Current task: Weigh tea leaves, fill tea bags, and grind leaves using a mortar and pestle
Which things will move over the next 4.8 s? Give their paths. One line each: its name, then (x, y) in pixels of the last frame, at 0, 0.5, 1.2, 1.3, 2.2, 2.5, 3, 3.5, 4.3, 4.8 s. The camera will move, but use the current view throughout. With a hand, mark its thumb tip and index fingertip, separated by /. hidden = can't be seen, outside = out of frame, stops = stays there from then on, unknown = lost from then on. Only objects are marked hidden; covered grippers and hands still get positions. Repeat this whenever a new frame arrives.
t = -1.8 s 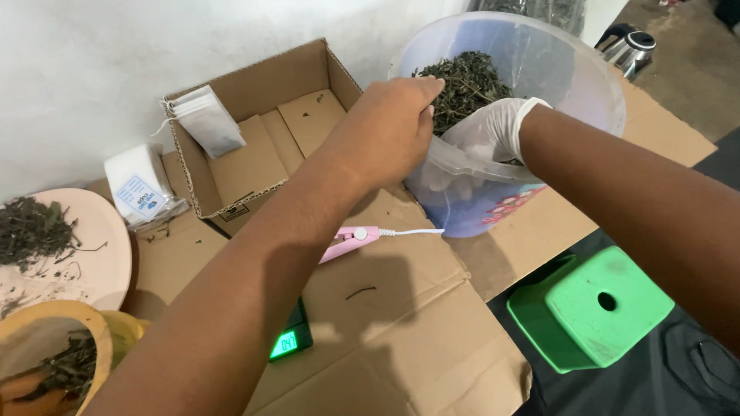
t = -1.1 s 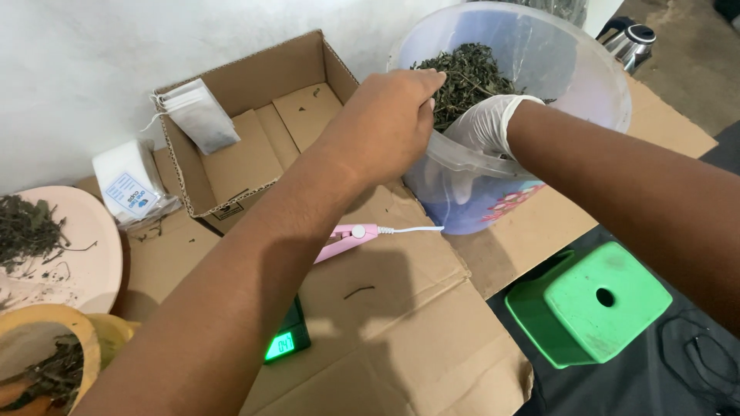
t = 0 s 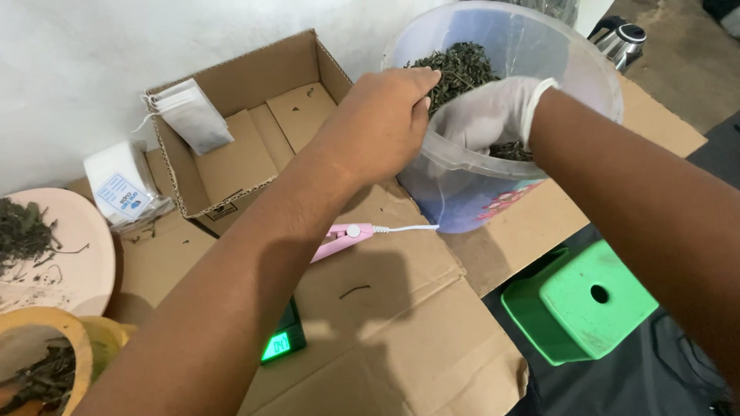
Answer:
wooden pestle: (9, 400) (9, 400) (9, 400) (9, 400) (9, 400) (9, 400) (9, 400) (9, 400) outside outside
yellow wooden mortar: (52, 363) (52, 363) (52, 363) (52, 363) (52, 363) (52, 363) (52, 363) (74, 394) (41, 404) (80, 376)
handful of dried tea leaves: hidden (456, 89) (487, 54) (486, 49) (127, 217) outside (37, 370) (21, 386) hidden hidden
left hand: (417, 98)/(437, 93) (417, 98)/(430, 104) (420, 98)/(430, 58) (422, 101)/(426, 50) outside/(55, 217) outside outside outside outside outside
right hand: (427, 173)/(439, 181) (444, 102)/(429, 103) (479, 70)/(476, 73) (478, 64)/(510, 76) (123, 235)/(104, 229) outside (37, 375)/(70, 365) (7, 380)/outside outside outside

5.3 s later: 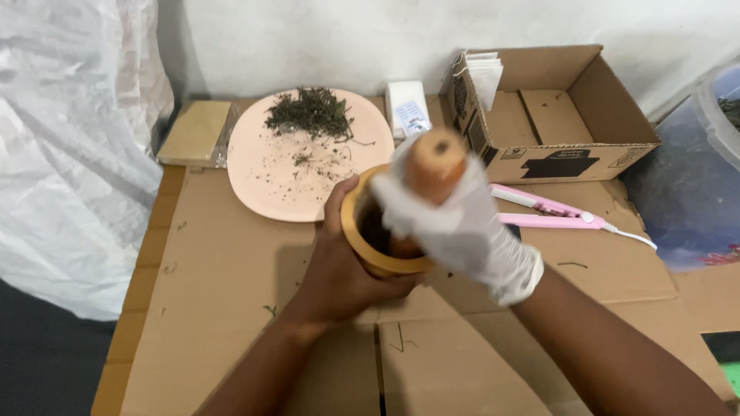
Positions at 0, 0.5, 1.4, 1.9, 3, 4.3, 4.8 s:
wooden pestle: (423, 191) (483, 160) (439, 169) (442, 187) (422, 196) (452, 167) (408, 202)
yellow wooden mortar: (391, 225) (401, 226) (401, 226) (388, 228) (391, 231) (398, 227) (385, 242)
right hand: (372, 186)/(382, 184) (428, 135)/(442, 154) (382, 152)/(392, 170) (389, 173)/(416, 207) (371, 178)/(383, 189) (431, 101)/(450, 105) (366, 176)/(380, 179)

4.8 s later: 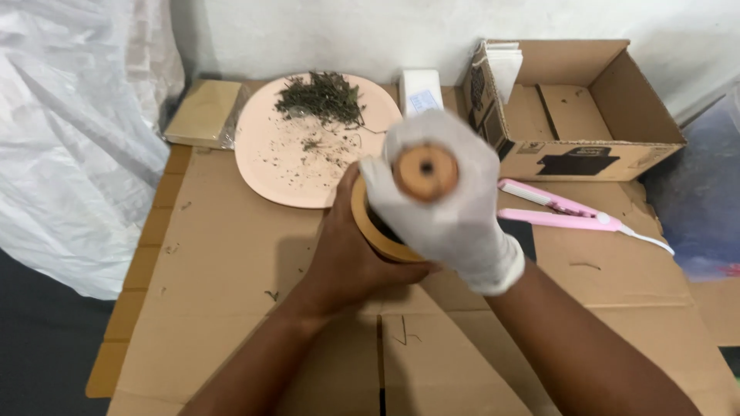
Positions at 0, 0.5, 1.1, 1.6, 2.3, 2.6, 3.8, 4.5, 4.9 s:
wooden pestle: (422, 185) (449, 185) (438, 159) (408, 162) (458, 153) (447, 182) (439, 183) (512, 199) (443, 167)
yellow wooden mortar: (393, 229) (396, 223) (411, 211) (399, 226) (411, 208) (403, 211) (400, 217) (410, 210) (403, 213)
right hand: (378, 155)/(394, 158) (402, 149)/(417, 148) (431, 87)/(449, 106) (365, 140)/(378, 138) (433, 109)/(445, 114) (411, 143)/(428, 147) (402, 135)/(421, 144) (486, 173)/(474, 214) (412, 130)/(422, 135)

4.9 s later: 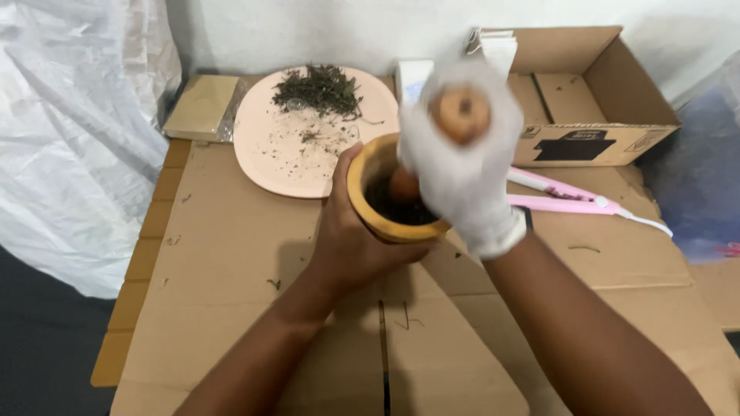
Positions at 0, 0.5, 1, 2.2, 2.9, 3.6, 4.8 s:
wooden pestle: (439, 141) (431, 180) (435, 159) (520, 154) (443, 135) (459, 130) (473, 136)
yellow wooden mortar: (401, 194) (384, 196) (396, 191) (408, 188) stops
right hand: (409, 105)/(419, 109) (391, 156)/(399, 162) (397, 123)/(414, 129) (484, 116)/(506, 113) (465, 60)/(478, 59) (452, 80)/(470, 73) (504, 54)/(509, 80)

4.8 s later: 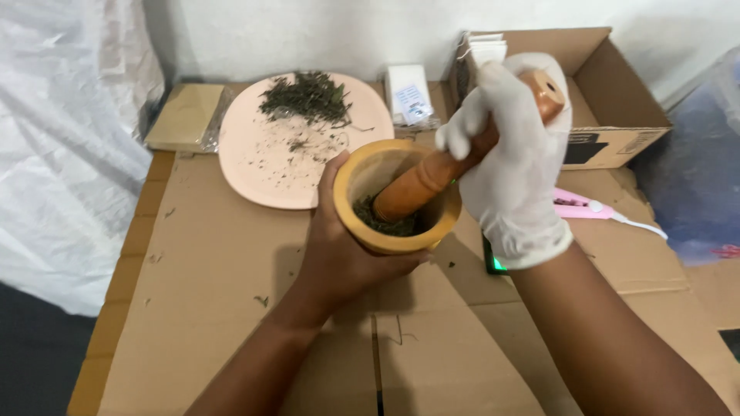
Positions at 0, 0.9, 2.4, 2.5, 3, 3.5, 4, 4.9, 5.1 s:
wooden pestle: (462, 150) (433, 167) (395, 130) (397, 158) (462, 191) (479, 206) (458, 179) (428, 175) (404, 171)
yellow wooden mortar: (397, 202) (384, 212) (386, 218) (368, 221) (394, 214) (401, 217) (393, 211) (379, 207) (379, 212)
left hand: (424, 256)/(349, 150) (421, 256)/(352, 155) (424, 251)/(362, 148) (416, 249)/(348, 146) (424, 265)/(337, 162) (437, 262)/(357, 164) (420, 265)/(332, 165) (411, 255)/(345, 152) (412, 256)/(352, 158)
right hand: (492, 66)/(499, 92) (358, 160)/(376, 154) (364, 106)/(369, 98) (354, 132)/(367, 135) (446, 130)/(452, 158) (457, 167)/(474, 173) (437, 116)/(450, 129) (369, 161)/(385, 180) (346, 173)/(355, 170)

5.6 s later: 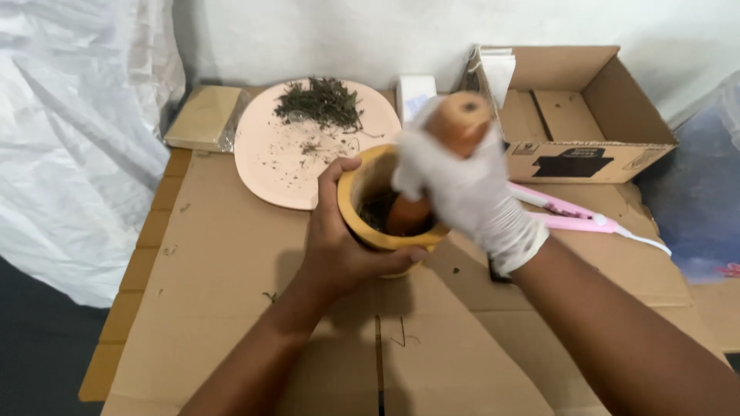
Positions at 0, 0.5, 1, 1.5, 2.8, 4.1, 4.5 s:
wooden pestle: (437, 162) (418, 153) (433, 171) (409, 132) (387, 166) (435, 154) (371, 189)
yellow wooden mortar: (392, 206) (392, 203) (391, 208) (400, 209) (381, 238) (401, 208) hidden
left hand: (415, 256)/(356, 164) (422, 257)/(356, 166) (428, 259)/(336, 146) (431, 253)/(370, 160) (426, 255)/(364, 165) (428, 254)/(365, 186) (428, 258)/(360, 174)
right hand: (387, 137)/(397, 156) (375, 129)/(388, 147) (404, 113)/(425, 123) (366, 77)/(384, 88) (338, 145)/(357, 149) (462, 81)/(475, 86) (331, 191)/(336, 173)

